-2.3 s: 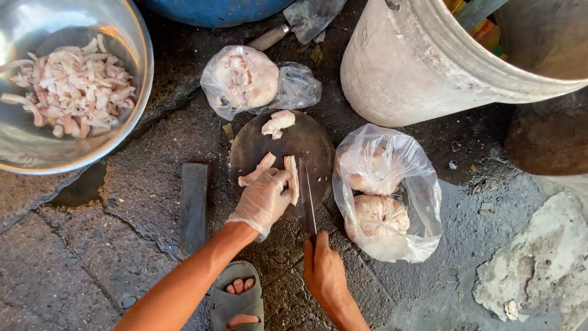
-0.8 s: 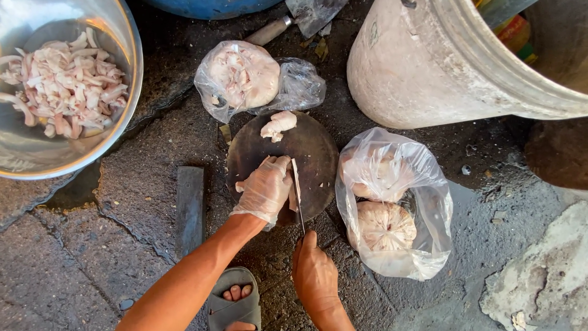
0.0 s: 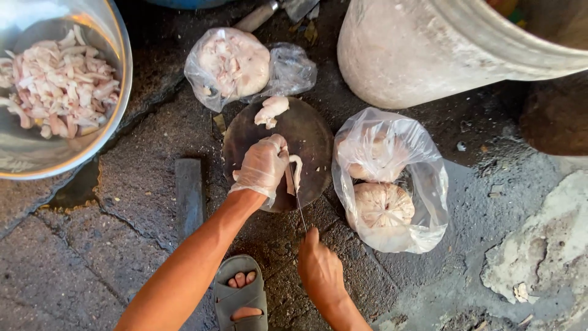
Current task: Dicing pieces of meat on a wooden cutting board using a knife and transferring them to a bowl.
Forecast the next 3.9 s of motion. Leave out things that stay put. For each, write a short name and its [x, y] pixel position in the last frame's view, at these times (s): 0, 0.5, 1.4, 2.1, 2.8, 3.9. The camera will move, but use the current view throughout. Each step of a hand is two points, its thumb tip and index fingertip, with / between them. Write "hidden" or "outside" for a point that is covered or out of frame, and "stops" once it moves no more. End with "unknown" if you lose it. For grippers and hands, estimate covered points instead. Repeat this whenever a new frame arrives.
kitchen knife with black handle: [299, 202] [322, 214] [292, 187] [292, 182] [292, 166] [293, 189]
left hand: [283, 152]/[283, 151] [270, 161]/[278, 150] [281, 156]/[283, 144] stops
right hand: [308, 243]/[307, 244] [323, 256]/[325, 258] [293, 227]/[294, 230] [293, 224]/[295, 228] [291, 202]/[294, 204] [294, 231]/[295, 237]

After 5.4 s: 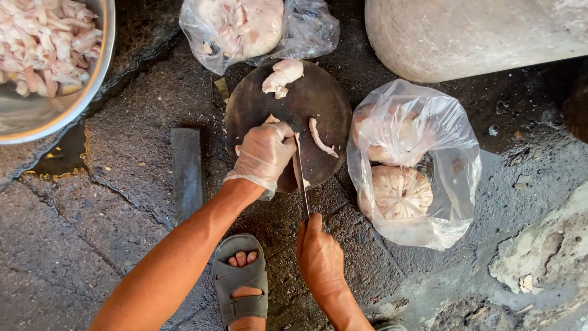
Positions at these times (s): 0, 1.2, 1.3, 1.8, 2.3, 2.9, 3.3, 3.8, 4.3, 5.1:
kitchen knife with black handle: [302, 184] [299, 164] [302, 175] [314, 222] [315, 217] [313, 211] [311, 211] [321, 233] [313, 182] [303, 169]
left hand: [291, 139]/[292, 140] [293, 160]/[292, 141] [290, 161]/[294, 145] [292, 157]/[289, 144] [299, 153]/[299, 138] [289, 154]/[296, 140] [287, 148]/[294, 149] [288, 146]/[289, 154] [291, 161]/[291, 153] [289, 164]/[289, 154]
right hand: [303, 225]/[306, 229] [300, 207]/[303, 204] [302, 217]/[304, 221] [321, 271]/[325, 275] [322, 262]/[325, 265] [320, 257]/[321, 260] [321, 256]/[325, 262] [329, 277]/[336, 285] [311, 229]/[309, 236] [303, 215]/[301, 219]

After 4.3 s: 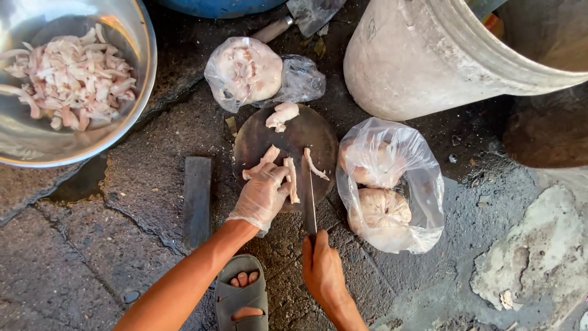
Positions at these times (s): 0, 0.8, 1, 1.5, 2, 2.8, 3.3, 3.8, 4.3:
kitchen knife with black handle: [309, 200] [299, 191] [297, 193] [294, 191] [293, 189] [290, 167] [301, 222] [331, 227] [322, 206]
long pale piece of meat: [291, 179] [288, 177] [287, 177] [287, 176] [288, 176] [288, 175] [286, 172] [287, 179] [296, 161]
curled strip of meat: hidden hidden hidden hidden hidden hidden [298, 189] [298, 192] [300, 171]
left hand: [289, 183]/[289, 175] [287, 185]/[288, 177] [287, 184]/[286, 177] [282, 185]/[287, 179] [284, 180]/[286, 177] [284, 179]/[283, 178] [283, 174]/[286, 175] [299, 186]/[295, 168] [304, 167]/[300, 163]
right hand: [309, 242]/[307, 249] [300, 231]/[299, 236] [297, 232]/[296, 235] [296, 228]/[295, 235] [296, 228]/[296, 233] [292, 208]/[298, 205] [308, 262]/[309, 266] [332, 265]/[334, 275] [328, 242]/[329, 253]

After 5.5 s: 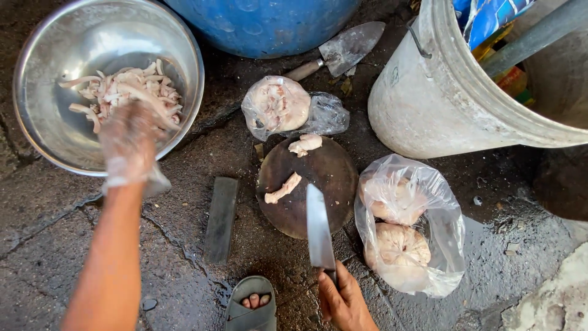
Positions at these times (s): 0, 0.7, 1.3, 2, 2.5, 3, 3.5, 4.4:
kitchen knife with black handle: [319, 232] [331, 234] [344, 232] [314, 249] [324, 248] [327, 241] [327, 234] [314, 221]
bent pink piece of meat: [284, 188] [288, 177] [306, 212] [293, 202] [298, 208] [304, 197] stops
left hand: [144, 105]/[153, 104] [294, 189]/[299, 171] [315, 205]/[314, 200] [289, 196]/[294, 190] [307, 215]/[307, 211] [302, 185]/[306, 168] [311, 223]/[310, 204] [305, 206]/[303, 185]
right hand: [319, 277]/[310, 276] [324, 274]/[321, 277] [335, 270]/[333, 278] [315, 281]/[307, 296] [325, 282]/[318, 291] [326, 281]/[326, 283] [327, 274]/[326, 275] [317, 259]/[322, 253]

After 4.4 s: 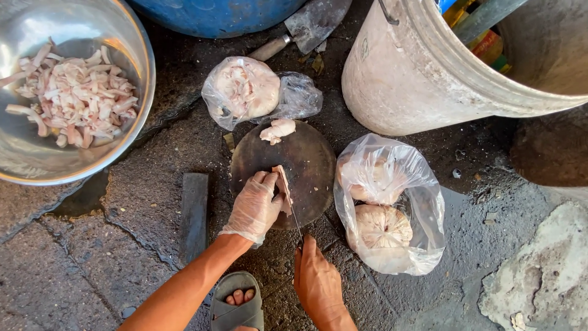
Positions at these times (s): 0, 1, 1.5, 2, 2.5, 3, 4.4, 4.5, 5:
kitchen knife with black handle: [293, 211] [296, 214] [291, 213] [290, 205] [285, 175] [285, 179] [296, 207] [293, 204] [289, 201]
left hand: [282, 197]/[279, 175] [285, 194]/[280, 166] [283, 195]/[279, 168] [285, 197]/[280, 166] [285, 196]/[281, 175] [280, 179]/[273, 175] stops
right hand: [299, 251]/[303, 243] [299, 250]/[303, 254] [294, 252]/[297, 254] [292, 245]/[295, 251] [291, 221]/[292, 216] [286, 221]/[291, 219] [299, 252]/[299, 258] [297, 247]/[296, 252] [291, 243]/[292, 248]

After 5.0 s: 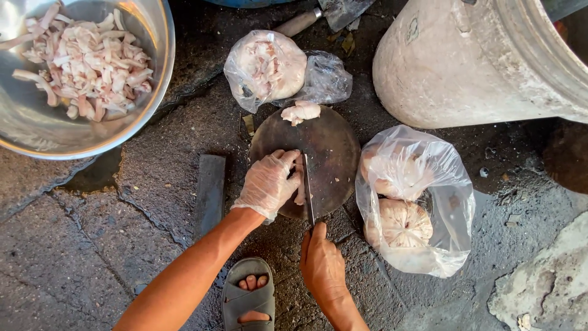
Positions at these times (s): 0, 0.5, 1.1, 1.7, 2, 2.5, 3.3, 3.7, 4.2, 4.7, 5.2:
kitchen knife with black handle: [308, 191] [303, 163] [331, 222] [323, 199] [308, 195] [306, 195] [306, 193] [305, 182] [304, 176] [307, 195] [311, 226]
left hand: [299, 172]/[299, 154] [296, 169]/[298, 161] [297, 161]/[299, 150] [293, 218]/[297, 216] [292, 175]/[293, 168] [294, 165]/[298, 157] [296, 163]/[298, 159] [297, 162]/[299, 156] [300, 160]/[297, 157] [298, 159]/[294, 158] [293, 160]/[295, 161]
right hand: [309, 234]/[309, 239] [303, 208]/[303, 205] [335, 265]/[333, 271] [323, 244]/[324, 244] [311, 239]/[310, 239] [307, 238]/[305, 242] [305, 236]/[308, 239] [306, 221]/[306, 227] [303, 218]/[307, 220] [307, 234]/[311, 234] [316, 265]/[317, 268]

